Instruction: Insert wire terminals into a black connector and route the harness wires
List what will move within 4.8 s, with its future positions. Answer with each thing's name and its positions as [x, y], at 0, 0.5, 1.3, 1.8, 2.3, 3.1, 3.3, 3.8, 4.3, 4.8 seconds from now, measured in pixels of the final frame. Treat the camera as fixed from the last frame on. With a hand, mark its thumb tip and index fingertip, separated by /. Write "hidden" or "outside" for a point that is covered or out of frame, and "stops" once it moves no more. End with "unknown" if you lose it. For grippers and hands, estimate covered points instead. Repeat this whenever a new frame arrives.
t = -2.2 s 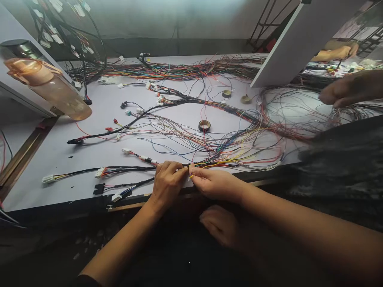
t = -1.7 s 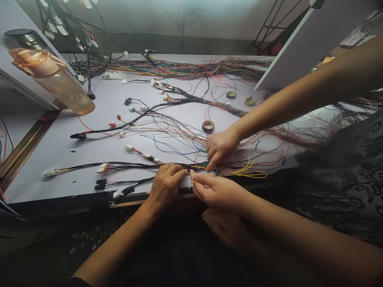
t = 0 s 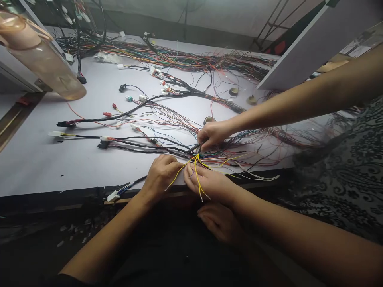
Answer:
multicolored wire harness: [194, 157] [197, 156] [197, 157] [200, 158] stops
left hand: [182, 167]/[184, 167] [180, 166]/[183, 165] [174, 167]/[181, 164] [188, 166]/[191, 160] [191, 165]/[192, 163] [191, 165]/[192, 163] [191, 165]/[192, 163] [191, 165]/[193, 156] stops
right hand: [193, 174]/[182, 184] [187, 173]/[181, 169] unknown

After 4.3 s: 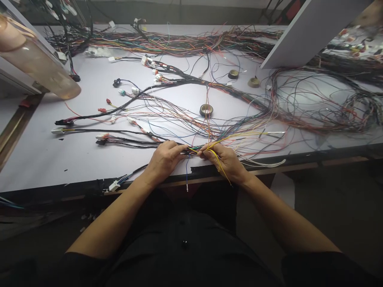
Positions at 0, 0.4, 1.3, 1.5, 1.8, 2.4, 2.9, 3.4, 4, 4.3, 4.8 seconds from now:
multicolored wire harness: [195, 151] [195, 151] [192, 150] [190, 150] [189, 150] [190, 151] [190, 151] [192, 150] [187, 151] stops
left hand: [186, 155]/[188, 146] [185, 155]/[188, 148] [185, 155]/[187, 149] [185, 155]/[187, 149] [185, 156]/[189, 150] [186, 152]/[185, 152] [185, 152]/[183, 154] [184, 153]/[183, 154] [179, 153]/[179, 155] [176, 154]/[176, 156] [172, 154]/[172, 156]
right hand: [203, 153]/[200, 154] [203, 152]/[200, 152] [197, 149]/[196, 150] [195, 151]/[193, 150] [195, 153]/[195, 152] [193, 155]/[194, 153] [194, 154]/[190, 150] [206, 151]/[202, 146] [192, 158]/[189, 147] [191, 160]/[190, 148] [188, 155]/[192, 149]

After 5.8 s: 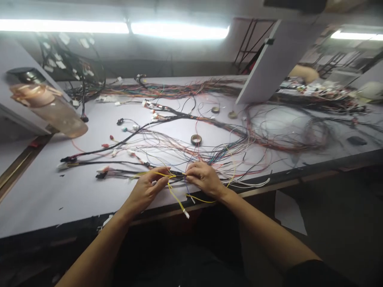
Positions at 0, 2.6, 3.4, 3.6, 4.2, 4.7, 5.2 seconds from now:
right hand: [186, 176]/[186, 177] [227, 146]/[226, 144] [190, 176]/[188, 176] [193, 175]/[189, 173] [203, 181]/[195, 174] [191, 187]/[187, 184] [194, 199]/[187, 194]

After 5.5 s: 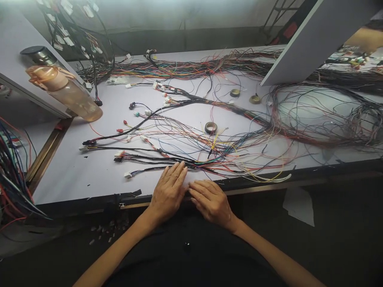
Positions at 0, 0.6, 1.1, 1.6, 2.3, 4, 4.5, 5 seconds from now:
left hand: [184, 187]/[188, 171] [190, 181]/[196, 163] [195, 183]/[198, 167] [197, 173]/[198, 161] [197, 168]/[193, 166] [194, 175]/[193, 153] [179, 172]/[181, 166] [182, 166]/[180, 157]
right hand: [195, 200]/[188, 192] [196, 198]/[189, 190] [196, 198]/[191, 194] [197, 198]/[189, 191] [196, 199]/[190, 191] [217, 184]/[207, 175] unknown

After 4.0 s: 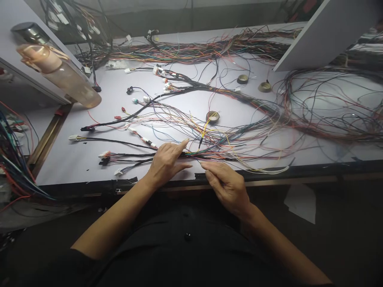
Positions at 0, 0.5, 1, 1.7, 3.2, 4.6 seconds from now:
multicolored wire harness: [194, 156] [188, 156] [188, 154] [190, 154] [189, 152] [189, 149]
left hand: [190, 165]/[190, 142] [175, 162]/[177, 155] [179, 155]/[177, 146] [187, 143]/[185, 149] [185, 145]/[183, 150] [183, 144]/[185, 149]

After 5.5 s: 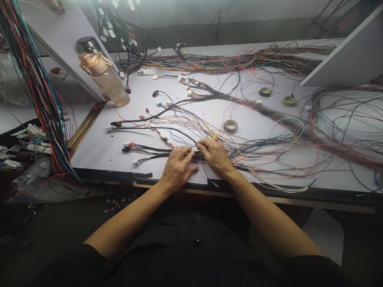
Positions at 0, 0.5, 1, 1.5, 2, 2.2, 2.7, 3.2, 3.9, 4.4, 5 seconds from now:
multicolored wire harness: [198, 153] [197, 155] [194, 157] [198, 159] [203, 156] [200, 158] [200, 158] [201, 160] stops
left hand: [197, 165]/[197, 152] [195, 170]/[197, 159] [196, 172]/[195, 159] [192, 176]/[193, 161] [186, 177]/[189, 164] [190, 166]/[192, 156] [197, 151]/[194, 154] [191, 181]/[194, 166] [188, 179]/[194, 164] [189, 179]/[193, 165] [186, 157]/[188, 149]
right hand: [197, 145]/[195, 146] [197, 150]/[196, 152] [195, 155]/[196, 154] [197, 151]/[198, 153] [209, 151]/[206, 151] [206, 160]/[203, 157] [206, 164]/[201, 160] [207, 163]/[202, 160] [210, 164]/[202, 157] [213, 167]/[207, 161] [216, 162]/[214, 159]

